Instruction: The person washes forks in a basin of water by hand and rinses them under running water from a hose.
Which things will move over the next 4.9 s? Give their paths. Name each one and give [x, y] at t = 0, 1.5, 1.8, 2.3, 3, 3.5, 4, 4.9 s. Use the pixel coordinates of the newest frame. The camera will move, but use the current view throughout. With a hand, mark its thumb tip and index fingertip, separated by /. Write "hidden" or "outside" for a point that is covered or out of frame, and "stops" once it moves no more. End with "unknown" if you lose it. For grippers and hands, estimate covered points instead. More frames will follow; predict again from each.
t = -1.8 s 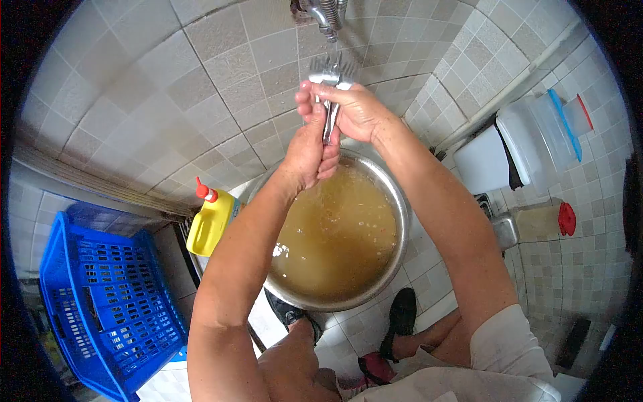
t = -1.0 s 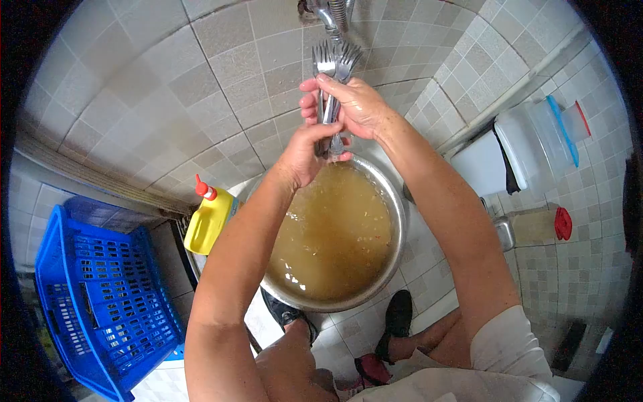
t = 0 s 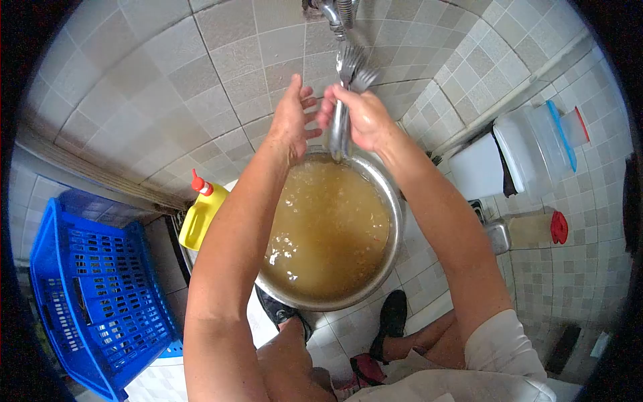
bunch of metal forks: [345, 100] [332, 200] [330, 208] [334, 197] [325, 224] [349, 208] [449, 161] [429, 170]
left hand: [292, 78]/[309, 93] [331, 241]/[316, 211] [331, 245]/[322, 257] [319, 245]/[321, 238] [326, 263]/[327, 259] [312, 247]/[305, 234] [308, 246]/[308, 243] [305, 257]/[303, 253]
right hand: [336, 85]/[326, 99] [323, 193]/[311, 210] [317, 206]/[310, 216] [324, 205]/[314, 216] [307, 231]/[308, 243] [333, 204]/[328, 212] [453, 146]/[441, 157] [426, 177]/[436, 178]

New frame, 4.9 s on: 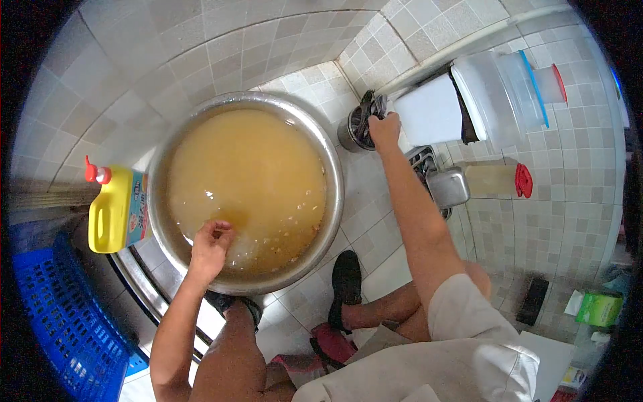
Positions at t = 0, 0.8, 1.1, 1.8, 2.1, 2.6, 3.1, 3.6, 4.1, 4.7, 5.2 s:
bunch of metal forks: hidden hidden hidden hidden [242, 218] [223, 220] [220, 214] [220, 218] [227, 222] [224, 221] [233, 218]
left hand: [230, 233]/[228, 228] [216, 214]/[219, 214] [220, 215]/[225, 216] [229, 215]/[224, 214] [224, 201]/[236, 201] [219, 197]/[228, 202] [206, 197]/[215, 197] [213, 198]/[219, 200] [217, 203]/[225, 200] [201, 201]/[213, 207] [222, 205]/[225, 199]
right hand: [369, 121]/[381, 121] [264, 199]/[267, 191] [264, 206]/[266, 199] [250, 214]/[252, 214] [247, 237]/[246, 240] [239, 238]/[234, 248] [242, 232]/[236, 237] [238, 239]/[239, 230] [237, 240]/[233, 249] [240, 231]/[244, 242] [243, 229]/[240, 235]

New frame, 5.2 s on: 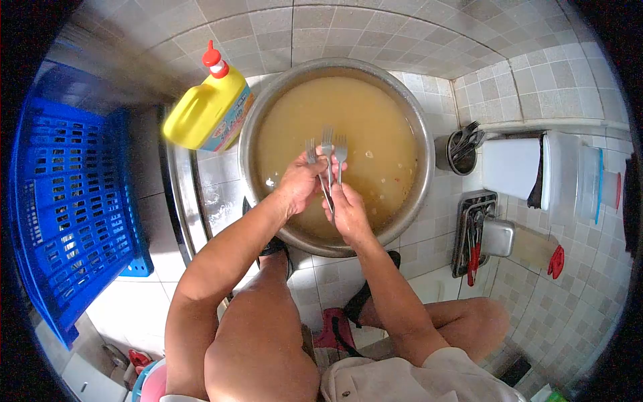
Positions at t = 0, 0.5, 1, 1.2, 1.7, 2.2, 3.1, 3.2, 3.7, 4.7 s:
bunch of metal forks: [329, 173] [323, 173] [318, 175] [319, 182] [339, 186] [320, 171] [322, 165] [315, 174] [349, 157] [357, 128]
left hand: [327, 156]/[331, 152] [311, 137]/[320, 141] [316, 146]/[323, 144] [319, 151]/[325, 158] [311, 154]/[309, 156] [312, 137]/[318, 144] [323, 145]/[316, 149] [316, 137]/[313, 146] [299, 140]/[299, 138] [346, 157]/[345, 174]
right hand: [333, 187]/[324, 191] [327, 193]/[322, 195] [322, 199]/[322, 185] [321, 195]/[315, 199] [333, 171]/[329, 174] [324, 185]/[312, 188] [322, 184]/[313, 184] [320, 191]/[310, 193] [343, 156]/[338, 157] [360, 121]/[344, 119]

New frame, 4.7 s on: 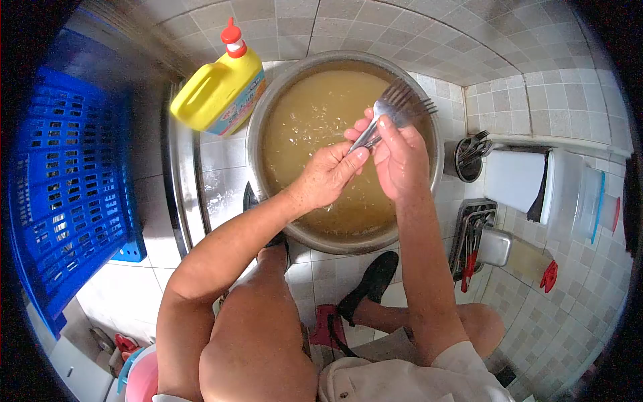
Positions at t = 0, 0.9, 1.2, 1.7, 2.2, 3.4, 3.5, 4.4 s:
bunch of metal forks: [378, 125] [368, 132] [365, 132] [421, 112] [405, 129] [431, 125] [439, 129] [474, 150]
left hand: [363, 153]/[359, 171] [346, 142]/[354, 153] [347, 142]/[355, 153] [344, 155]/[340, 165] [328, 147]/[330, 147] [332, 154]/[332, 156] [328, 156]/[328, 155] [318, 159]/[318, 159]
right hand: [382, 118]/[365, 114] [368, 122]/[357, 120] [367, 125]/[356, 120] [444, 91]/[413, 98] [403, 124]/[391, 125] [440, 133]/[443, 128] [470, 129]/[468, 132] [476, 156]/[478, 157]

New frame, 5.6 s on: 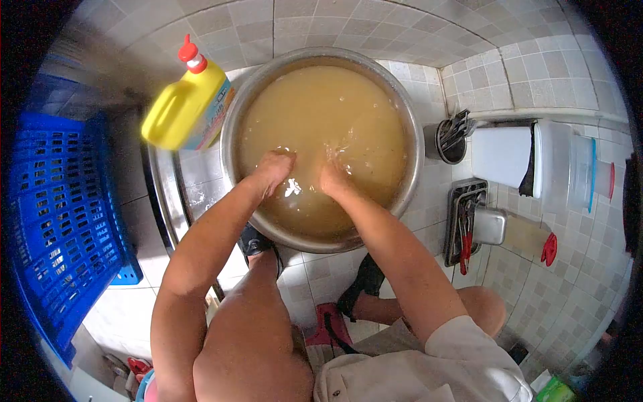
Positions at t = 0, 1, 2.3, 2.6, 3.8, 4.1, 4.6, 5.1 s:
bunch of metal forks: hidden hidden [268, 138] [260, 135] [303, 154] [298, 163] [272, 143] [308, 175]
yellow lemon slice: hidden hidden hidden hidden [315, 191] [308, 204] [325, 208] hidden
left hand: [292, 171]/[293, 162] [297, 159]/[298, 159] [272, 153]/[275, 150] [266, 153]/[269, 152] [291, 146]/[294, 152] [305, 153]/[306, 160] [270, 115]/[274, 126] [297, 144]/[298, 153]
right hand: [315, 174]/[318, 162] [291, 175]/[292, 163] [283, 141]/[290, 142] [283, 142]/[274, 146] [311, 179]/[308, 169] [303, 196]/[293, 193] [332, 219]/[331, 207] [303, 180]/[299, 184]

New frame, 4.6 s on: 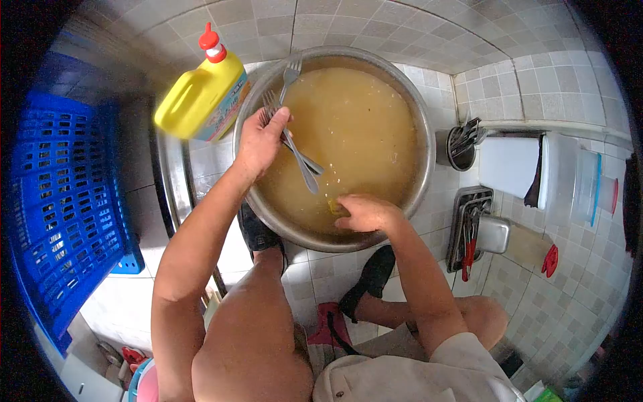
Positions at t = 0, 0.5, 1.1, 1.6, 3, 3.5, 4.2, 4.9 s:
bunch of metal forks: [287, 139] [321, 173] [326, 158] [329, 160] [316, 167] [314, 169] [310, 188] [320, 168]
left hand: [287, 110]/[290, 121] [311, 141]/[311, 151] [322, 166]/[329, 169] [325, 172]/[331, 169] [318, 160]/[326, 158] [313, 142]/[312, 148] [302, 148]/[303, 158] [325, 130]/[337, 138]
right hand: [342, 219]/[341, 206] [315, 178]/[310, 182] [322, 171]/[316, 174] [327, 171]/[321, 173] [314, 181]/[307, 188] [318, 180]/[309, 184] [307, 191]/[297, 195] [319, 191]/[308, 191]

